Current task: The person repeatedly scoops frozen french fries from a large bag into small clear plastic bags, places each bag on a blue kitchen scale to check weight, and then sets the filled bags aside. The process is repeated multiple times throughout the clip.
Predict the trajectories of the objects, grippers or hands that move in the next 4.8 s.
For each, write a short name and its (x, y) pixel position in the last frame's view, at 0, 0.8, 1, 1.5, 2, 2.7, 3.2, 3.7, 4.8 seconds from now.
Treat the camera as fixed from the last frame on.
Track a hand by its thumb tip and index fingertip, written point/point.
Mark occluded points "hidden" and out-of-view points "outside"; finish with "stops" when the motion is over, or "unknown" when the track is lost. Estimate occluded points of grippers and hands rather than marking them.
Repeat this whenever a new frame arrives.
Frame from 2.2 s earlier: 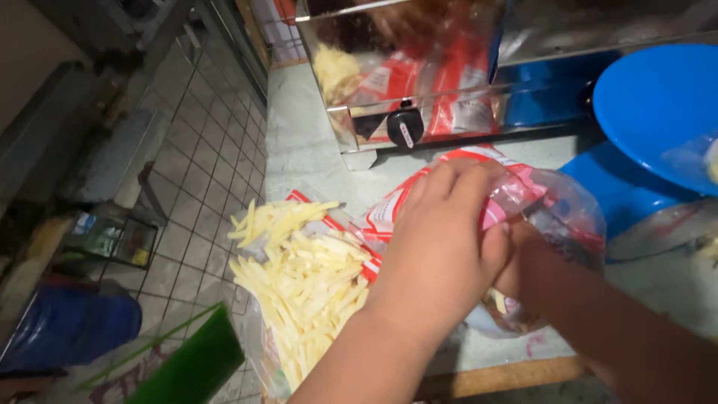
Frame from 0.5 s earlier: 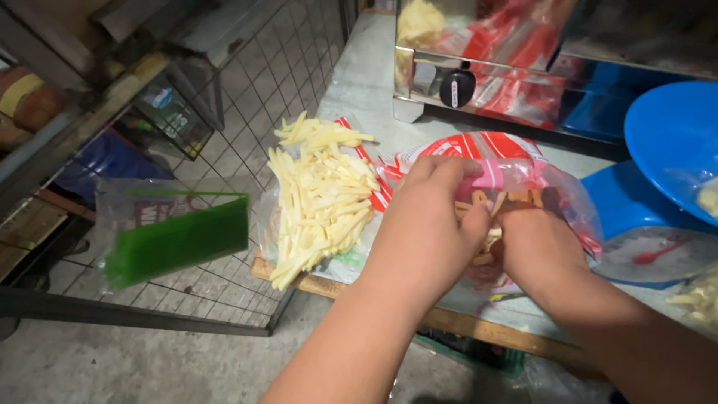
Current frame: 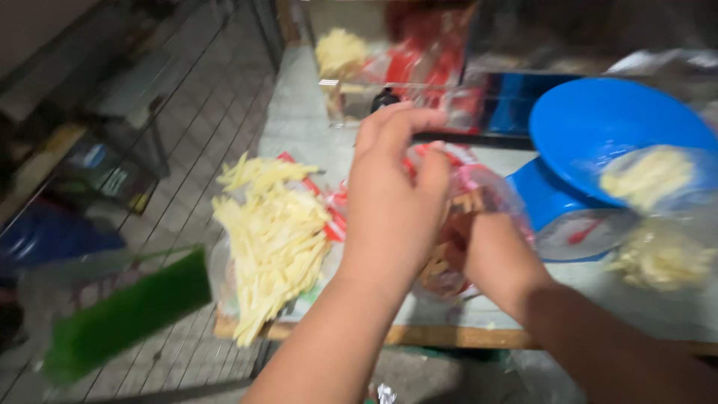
small clear bag of fries: (648, 177) (648, 177) (648, 177) (654, 202) (676, 184) (666, 166) (684, 149) (670, 109) outside
left hand: (429, 154)/(432, 124) outside outside outside outside outside outside outside outside
right hand: (451, 250)/(445, 245) outside outside outside outside outside outside outside unknown

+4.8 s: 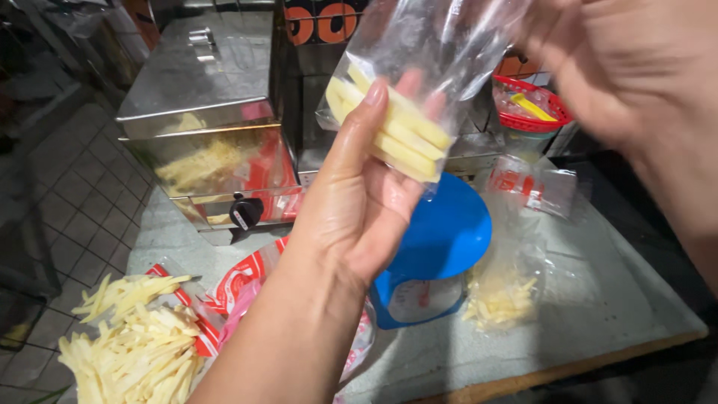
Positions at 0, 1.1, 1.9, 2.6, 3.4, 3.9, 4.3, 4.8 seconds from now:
small clear bag of fries: (398, 101) (604, 257) (513, 304) (500, 283) (498, 300) stops
empty clear plastic bag: (561, 269) (561, 269) (561, 269) (561, 269) (600, 192) (542, 89) (405, 110) (181, 177)
left hand: (373, 93)/(393, 80) (595, 265)/(572, 246) (521, 316)/(513, 317) (568, 323)/(559, 320) (626, 191)/(579, 192) (584, 128)/(547, 122) (414, 137)/(399, 165) (129, 157)/(144, 219)

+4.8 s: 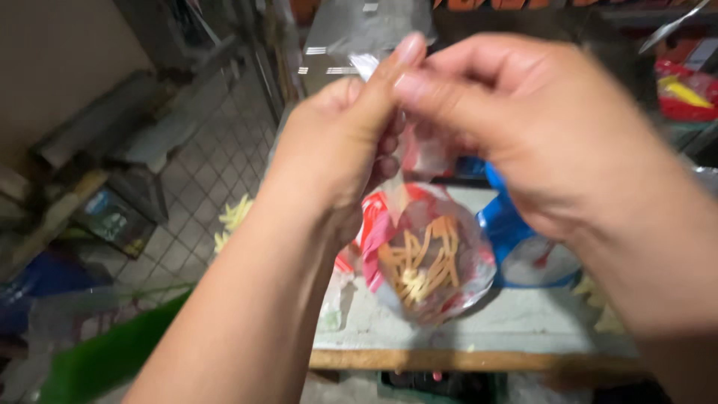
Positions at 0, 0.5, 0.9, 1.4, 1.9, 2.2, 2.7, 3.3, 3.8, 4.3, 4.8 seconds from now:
empty clear plastic bag: (387, 95) (388, 141) (405, 132) (519, 130) (676, 184) outside outside outside (482, 176) (356, 145) (341, 188)
left hand: (406, 51)/(382, 116) (398, 126)/(375, 135) (377, 127)/(364, 82) (492, 146)/(461, 70) (649, 195)/(609, 139) outside/(696, 169) (696, 288)/(673, 196) outside/(610, 152) (459, 161)/(423, 119) (320, 138)/(319, 125) (319, 168)/(311, 156)
right hand: (414, 84)/(406, 90) (430, 113)/(431, 117) (389, 151)/(455, 69) (523, 140)/(568, 99) (702, 192)/(698, 159) outside outside outside (527, 191)/(566, 115) (466, 202)/(462, 183) (474, 205)/(462, 191)

